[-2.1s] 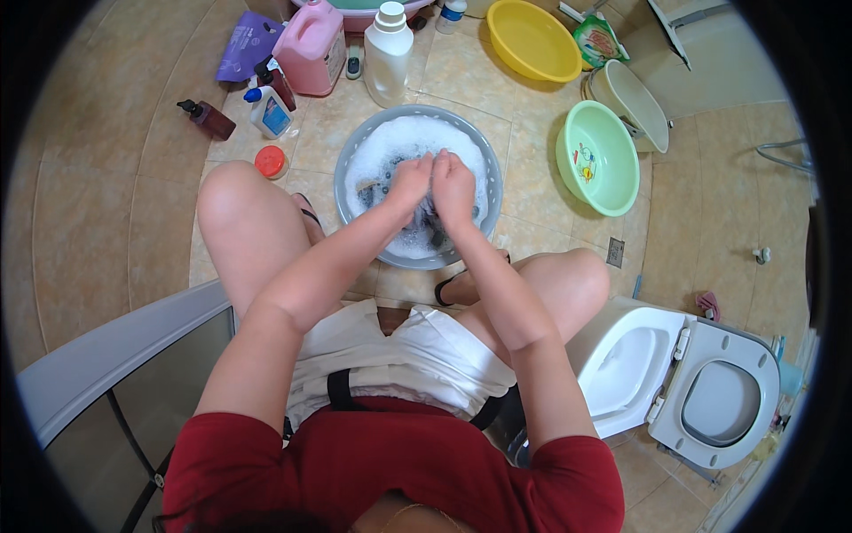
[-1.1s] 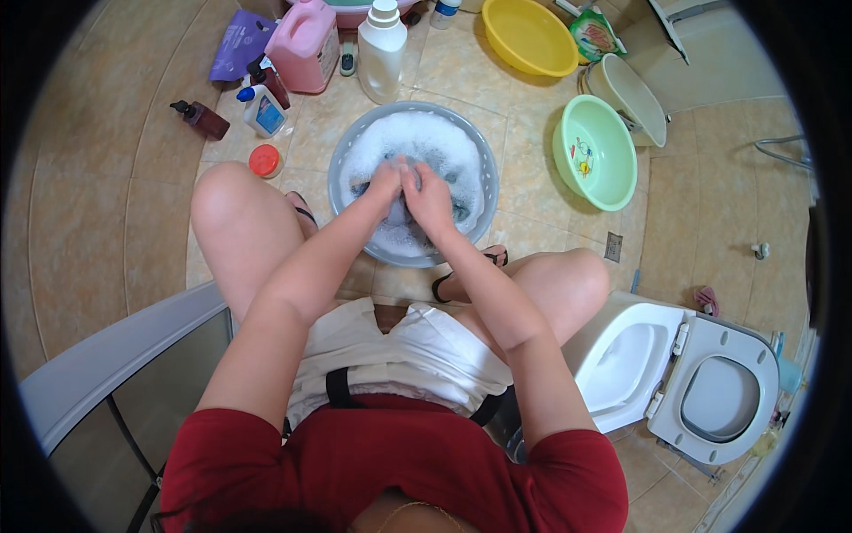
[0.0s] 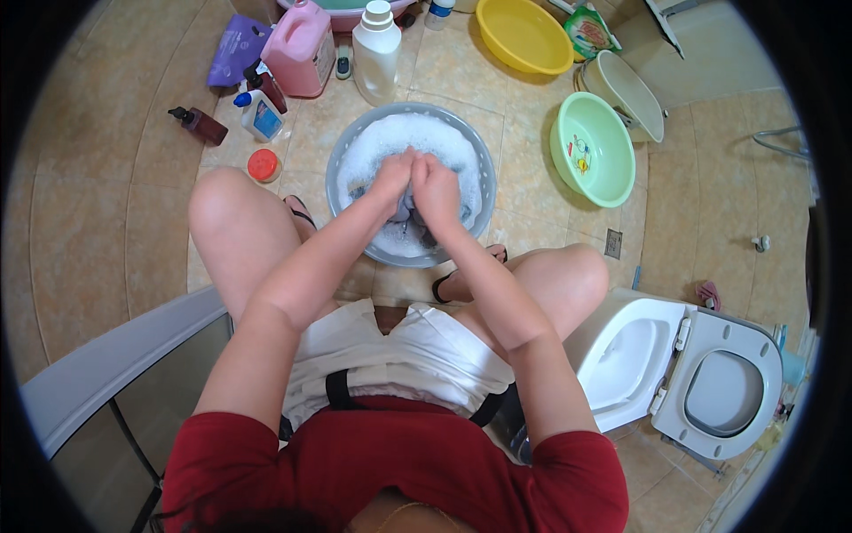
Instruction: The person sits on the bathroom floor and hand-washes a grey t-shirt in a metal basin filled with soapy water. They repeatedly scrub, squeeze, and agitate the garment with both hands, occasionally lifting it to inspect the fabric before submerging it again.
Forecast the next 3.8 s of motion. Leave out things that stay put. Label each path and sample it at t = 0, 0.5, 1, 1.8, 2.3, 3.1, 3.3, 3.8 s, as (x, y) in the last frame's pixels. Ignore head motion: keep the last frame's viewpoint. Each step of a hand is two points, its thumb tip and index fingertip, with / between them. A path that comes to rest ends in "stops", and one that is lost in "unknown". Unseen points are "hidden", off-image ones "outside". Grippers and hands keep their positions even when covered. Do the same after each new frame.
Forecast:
grey garment with black lettered band: (406, 208) (412, 205) (417, 214) (407, 206) (411, 204) (393, 199) (410, 202) (408, 190)
left hand: (413, 147)/(421, 161) (397, 179)/(394, 176) (425, 154)/(435, 167) (410, 143)/(421, 162) (397, 172)/(389, 170) (390, 140)/(403, 160) (411, 147)/(423, 165) (400, 143)/(403, 151)
right hand: (420, 155)/(419, 167) (429, 186)/(435, 187) (432, 148)/(429, 154) (421, 154)/(417, 158) (425, 189)/(431, 189) (393, 169)/(392, 172) (425, 150)/(421, 161) (434, 163)/(436, 169)

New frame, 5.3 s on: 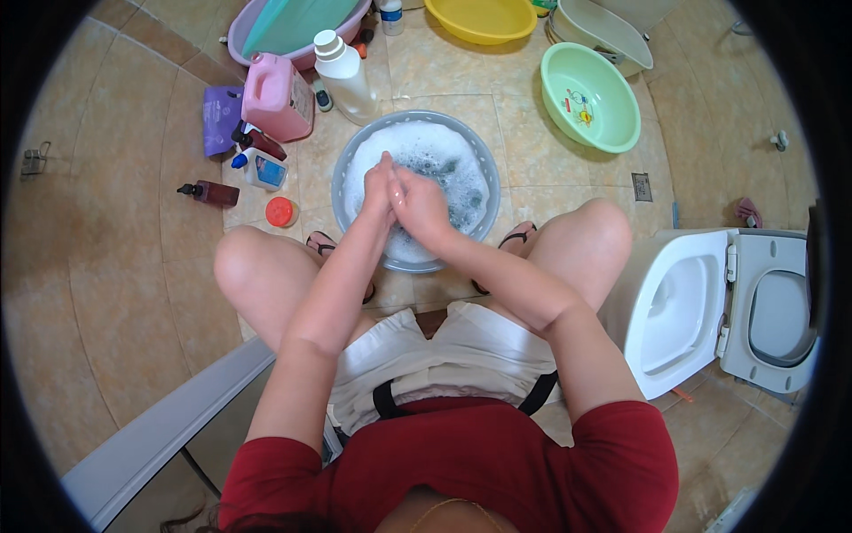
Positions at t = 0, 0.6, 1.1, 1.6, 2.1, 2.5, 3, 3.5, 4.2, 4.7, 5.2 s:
grey garment with black lettered band: (398, 213) (413, 211) (415, 216) (416, 187) (427, 187) (408, 182) (422, 176) (420, 178) (413, 208) (419, 214) (421, 214)
left hand: (389, 155)/(403, 166) (397, 187)/(398, 191) (410, 160)/(422, 168) (379, 140)/(391, 159) (421, 186)/(417, 172) (367, 137)/(378, 141) (426, 198)/(417, 161) (403, 166)/(414, 167) (405, 174)/(419, 179) (409, 159)/(421, 166) (415, 153)/(425, 165)
right hand: (392, 177)/(394, 180) (419, 189)/(427, 183) (409, 164)/(415, 165) (442, 135)/(435, 148) (436, 158)/(431, 152) (439, 182)/(442, 175) (434, 158)/(431, 154) (465, 134)/(467, 140) (413, 180)/(419, 174) (415, 159)/(417, 170) (419, 154)/(418, 160)

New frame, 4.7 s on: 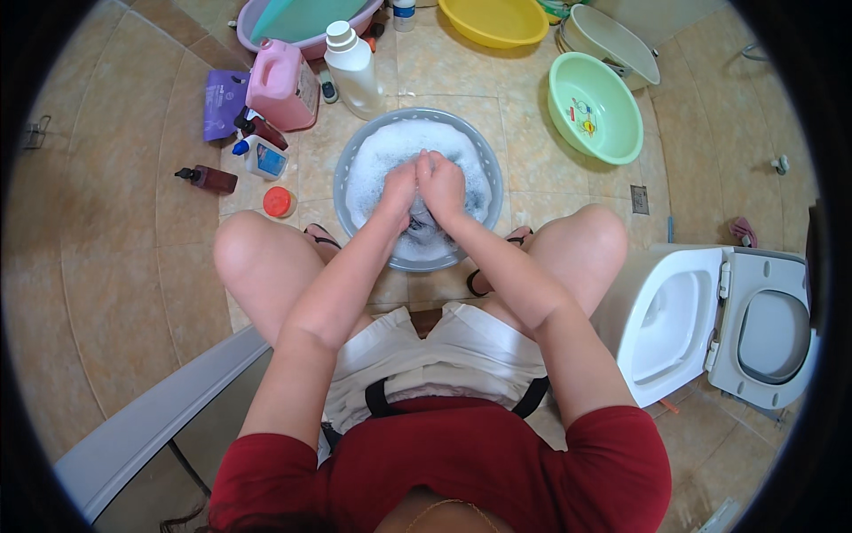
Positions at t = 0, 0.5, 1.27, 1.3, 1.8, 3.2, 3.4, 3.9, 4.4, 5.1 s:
grey garment with black lettered band: (419, 213) (422, 213) (419, 206) (420, 207) (418, 215) (412, 218) (411, 215) (420, 166) (432, 179) (421, 172)
left hand: (413, 157)/(424, 166) (419, 152)/(428, 165) (407, 184)/(400, 180) (406, 185)/(400, 181) (414, 161)/(423, 171) (409, 160)/(421, 170) (407, 159)/(419, 167) (397, 160)/(397, 151) (413, 187)/(416, 162) (377, 148)/(378, 148)
right hand: (419, 158)/(421, 169) (424, 153)/(422, 159) (427, 194)/(435, 190) (428, 193)/(436, 189) (417, 158)/(418, 168) (405, 165)/(408, 173) (407, 165)/(410, 172) (457, 134)/(460, 130) (458, 163)/(458, 162) (497, 139)/(495, 140)

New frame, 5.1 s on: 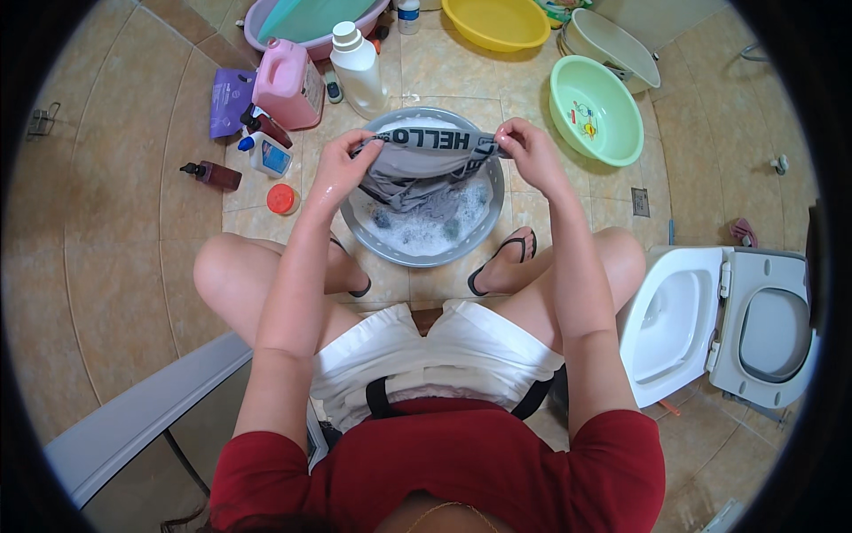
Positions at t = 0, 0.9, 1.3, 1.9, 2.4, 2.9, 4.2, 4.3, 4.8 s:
grey garment with black lettered band: (423, 168) (445, 167) (442, 161) (407, 162) (424, 198) (427, 218) (423, 209) (416, 212) (415, 230)
left hand: (380, 144)/(381, 144) (380, 180)/(369, 177) (377, 166)/(372, 151) (338, 135)/(352, 122) (381, 171)/(387, 149) (418, 191)/(414, 177) (410, 178)/(416, 177) (410, 170)/(419, 172) (406, 160)/(424, 170)
right hand: (498, 136)/(496, 138) (562, 108)/(554, 104) (584, 110)/(576, 108) (475, 175)/(476, 162) (449, 167)/(461, 159) (435, 195)/(437, 179) (431, 190)/(438, 178) (423, 182)/(428, 173) (403, 179)/(407, 177)

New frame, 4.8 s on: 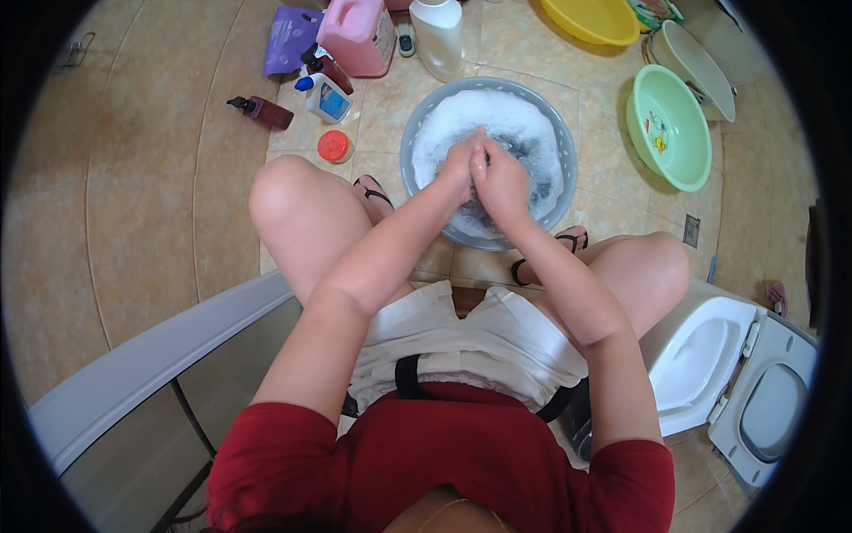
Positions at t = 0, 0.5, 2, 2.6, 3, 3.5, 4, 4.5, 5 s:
grey garment with black lettered band: (475, 207) (498, 179) (471, 194) (478, 194) (464, 183) (467, 186) (478, 185) (467, 193) (470, 197)
left hand: (480, 132)/(496, 146) (507, 158)/(498, 163) (482, 133)/(494, 145) (476, 167)/(475, 154) (468, 133)/(485, 147) (478, 131)/(486, 147) (473, 148)/(475, 151) (470, 131)/(485, 148) (481, 134)/(491, 151)
right hand: (476, 151)/(478, 150) (524, 125)/(507, 145) (481, 149)/(481, 159) (498, 179)/(504, 164) (463, 166)/(470, 163) (467, 162)/(468, 160) (501, 169)/(507, 161) (466, 159)/(469, 160) (475, 154)/(475, 153)

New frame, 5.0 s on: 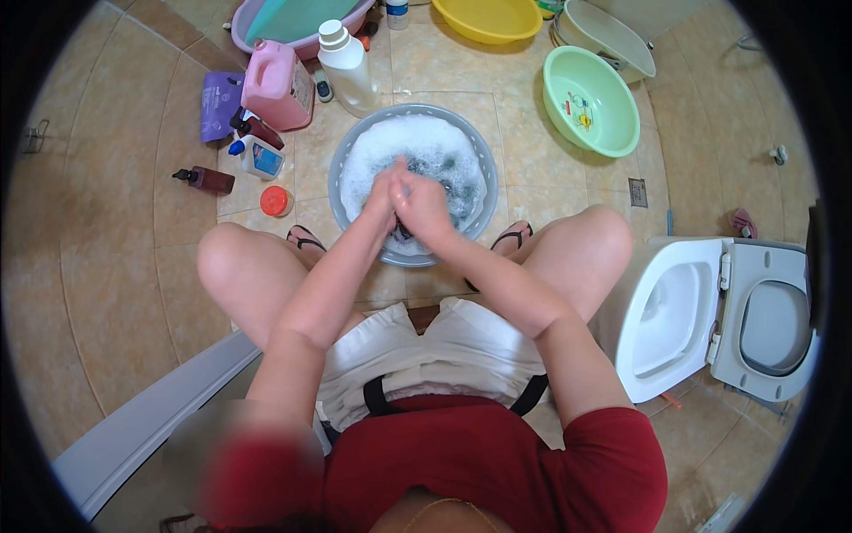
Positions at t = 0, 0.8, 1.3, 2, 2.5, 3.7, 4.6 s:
grey garment with black lettered band: (402, 221) (413, 211) (403, 223) (411, 205) (395, 218) (413, 214) (420, 194)
left hand: (401, 159)/(413, 173) (401, 186)/(400, 183) (402, 162)/(414, 173) (399, 168)/(398, 172) (394, 168)/(408, 175) (397, 173)/(407, 183) (411, 151)/(413, 162)
right hand: (395, 180)/(397, 179) (427, 195)/(431, 189) (397, 188)/(403, 191) (419, 180)/(421, 169) (384, 193)/(389, 190) (414, 182)/(423, 181) (449, 134)/(445, 144)

